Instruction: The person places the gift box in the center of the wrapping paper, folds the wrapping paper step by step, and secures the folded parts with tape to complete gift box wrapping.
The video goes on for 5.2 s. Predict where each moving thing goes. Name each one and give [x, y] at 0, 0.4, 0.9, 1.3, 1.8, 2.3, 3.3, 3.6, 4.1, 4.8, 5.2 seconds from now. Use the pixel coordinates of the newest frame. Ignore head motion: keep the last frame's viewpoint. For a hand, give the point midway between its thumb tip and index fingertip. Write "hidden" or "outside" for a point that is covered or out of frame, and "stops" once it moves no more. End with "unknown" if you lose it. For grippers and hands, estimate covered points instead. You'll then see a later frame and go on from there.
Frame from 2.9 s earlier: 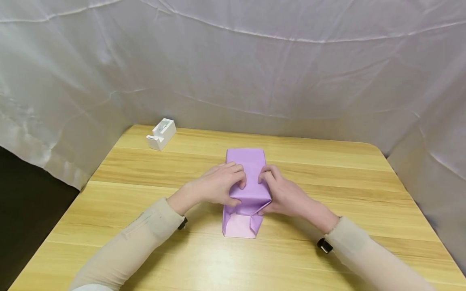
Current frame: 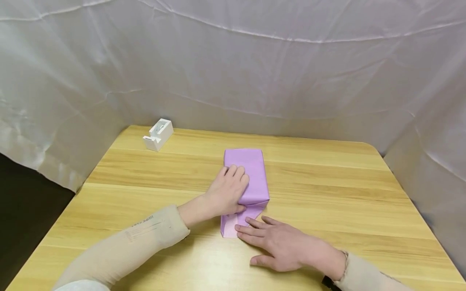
left hand: [246, 197] [246, 197] [246, 197] [246, 197] [246, 199] [230, 203] [239, 199] stops
right hand: [244, 246] [255, 234] [258, 229] [268, 202] [259, 198] [259, 199] [258, 199] [257, 199] [240, 234] [245, 242] [245, 243]

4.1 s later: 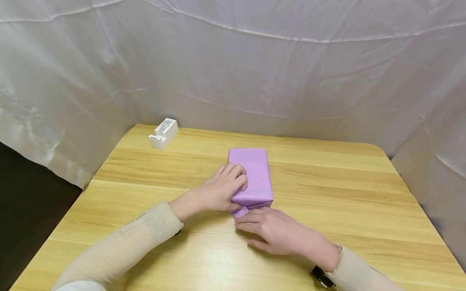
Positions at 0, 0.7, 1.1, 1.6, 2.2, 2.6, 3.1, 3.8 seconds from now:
left hand: [243, 199] [242, 199] [240, 201] [240, 198] [240, 198] [240, 199] [240, 212] [241, 217]
right hand: [243, 234] [248, 243] [248, 243] [251, 245] [255, 236] [262, 197] stops

